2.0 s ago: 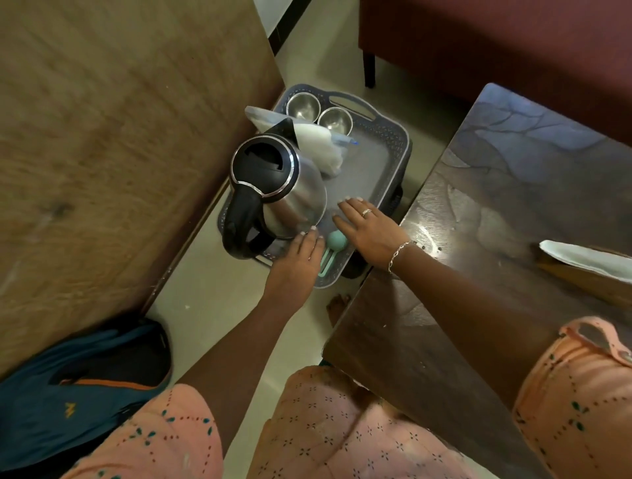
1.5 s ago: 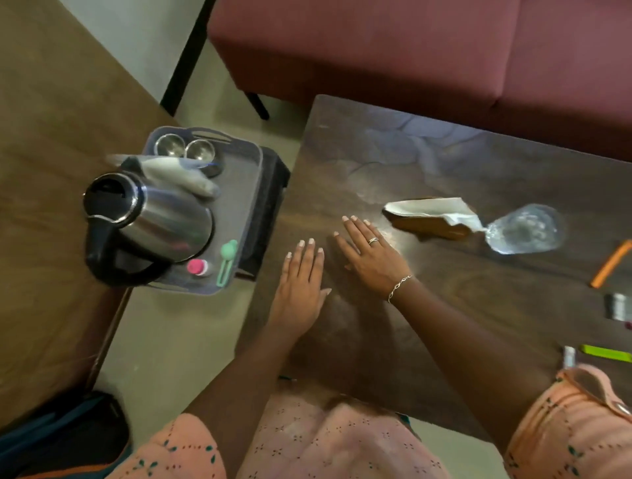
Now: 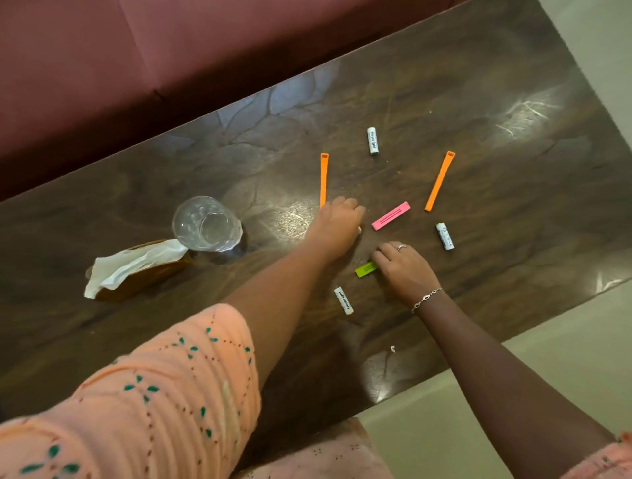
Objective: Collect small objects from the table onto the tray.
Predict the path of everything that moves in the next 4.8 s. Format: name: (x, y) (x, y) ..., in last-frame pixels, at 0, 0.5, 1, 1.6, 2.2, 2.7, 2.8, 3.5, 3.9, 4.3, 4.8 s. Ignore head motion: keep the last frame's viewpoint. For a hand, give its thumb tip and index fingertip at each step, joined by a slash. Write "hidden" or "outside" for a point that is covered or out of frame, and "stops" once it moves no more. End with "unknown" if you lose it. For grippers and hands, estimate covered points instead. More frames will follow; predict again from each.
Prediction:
green bag clip: (367, 269) (417, 256) (283, 290) outside outside outside outside outside stops
pink bag clip: (391, 215) (393, 217) (269, 273) (12, 394) outside outside outside outside outside outside outside
left hand: (356, 222)/(355, 214) (388, 221)/(381, 213) (265, 287)/(254, 284) outside outside outside outside outside outside outside outside
right hand: (382, 266)/(380, 267) (420, 265)/(418, 256) (302, 298)/(296, 282) (31, 390)/outside outside outside outside outside outside outside outside

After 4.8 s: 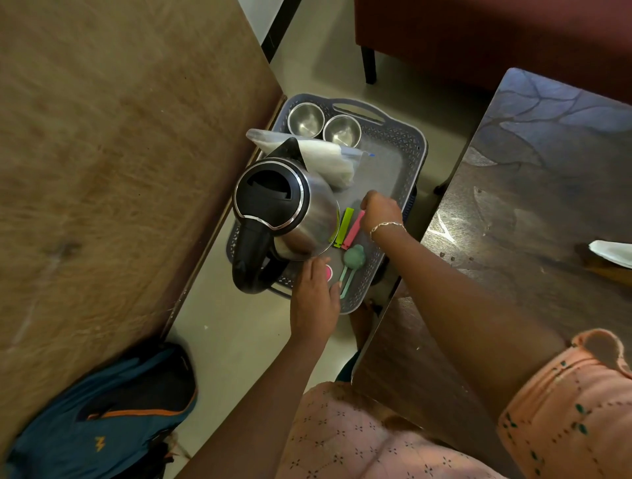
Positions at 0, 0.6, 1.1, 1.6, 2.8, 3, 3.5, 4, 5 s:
long orange bag clip: outside outside outside outside outside outside outside outside (418, 266)
long orange bag clip: outside outside outside outside outside outside outside outside (452, 223)
left hand: (337, 280)/(329, 259) (338, 285)/(331, 263) (356, 283)/(350, 267) (530, 331)/(502, 274) outside outside outside outside (402, 278)/(405, 278)
right hand: (374, 216)/(368, 205) (364, 217)/(358, 198) (386, 211)/(377, 185) (543, 295)/(560, 252) outside outside outside outside (478, 200)/(475, 206)

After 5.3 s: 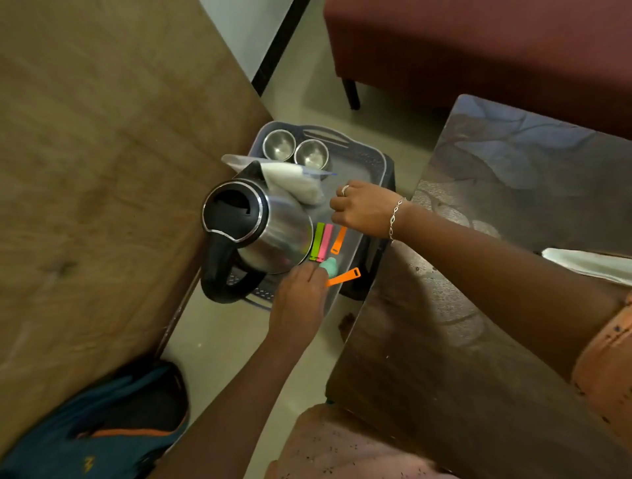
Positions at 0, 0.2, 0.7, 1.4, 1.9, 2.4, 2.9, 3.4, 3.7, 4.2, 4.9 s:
long orange bag clip: (342, 278) (331, 275) (326, 276) (354, 269) (331, 215) (344, 213) (344, 212) (347, 214) (342, 229) stops
long orange bag clip: (340, 238) (331, 246) (328, 244) (349, 225) stops
left hand: (322, 293)/(321, 287) (312, 292)/(310, 284) (309, 296)/(306, 285) (330, 255)/(332, 257) (330, 209)/(325, 212) (342, 223)/(343, 225) (346, 224)/(342, 224) (344, 205)/(345, 204) (422, 226)/(405, 203) outside outside
right hand: (366, 224)/(360, 225) (364, 239)/(354, 238) (345, 238)/(341, 235) (341, 264)/(338, 259) (331, 228)/(334, 226) (380, 214)/(380, 209) (405, 217)/(404, 215) (429, 216)/(425, 214) (458, 235)/(475, 192) outside outside

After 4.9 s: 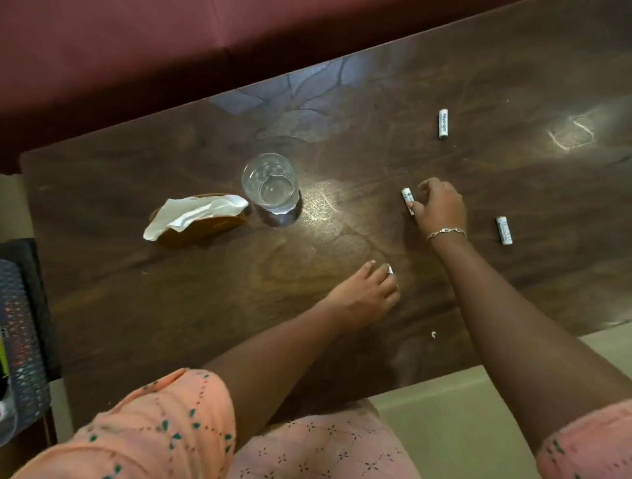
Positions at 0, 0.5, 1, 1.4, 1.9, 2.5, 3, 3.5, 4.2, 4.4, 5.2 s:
white battery: (390, 270) (288, 279) (155, 292) (31, 303) hidden hidden outside stops
white battery: (408, 201) (405, 203) (266, 203) (42, 224) outside outside outside outside stops
left hand: (376, 298)/(378, 293) (382, 286)/(388, 284) (200, 295)/(211, 277) outside outside outside/(4, 353) outside outside (47, 291)/(9, 262) (112, 257)/(71, 217) (392, 177)/(390, 165)
right hand: (412, 201)/(423, 188) (404, 208)/(408, 198) (270, 210)/(271, 198) (43, 232)/(41, 220) outside outside outside outside (60, 238)/(20, 200) (136, 215)/(98, 166) (486, 227)/(506, 214)

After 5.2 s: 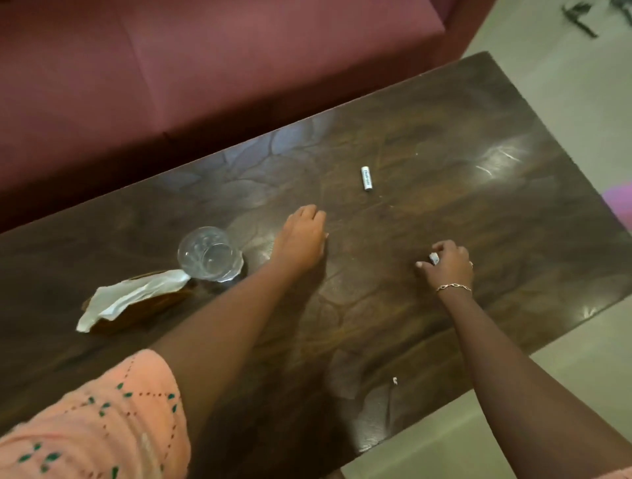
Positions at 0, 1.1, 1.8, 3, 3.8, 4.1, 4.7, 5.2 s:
white battery: (366, 178) (351, 196) (54, 286) outside outside hidden hidden hidden
white battery: (434, 259) (432, 246) (133, 249) outside outside hidden hidden hidden
left hand: (324, 232)/(321, 221) (327, 196)/(341, 190) (17, 318)/(12, 300) outside outside outside outside outside
right hand: (420, 264)/(434, 250) (428, 249)/(433, 239) (143, 253)/(140, 239) outside outside outside outside outside

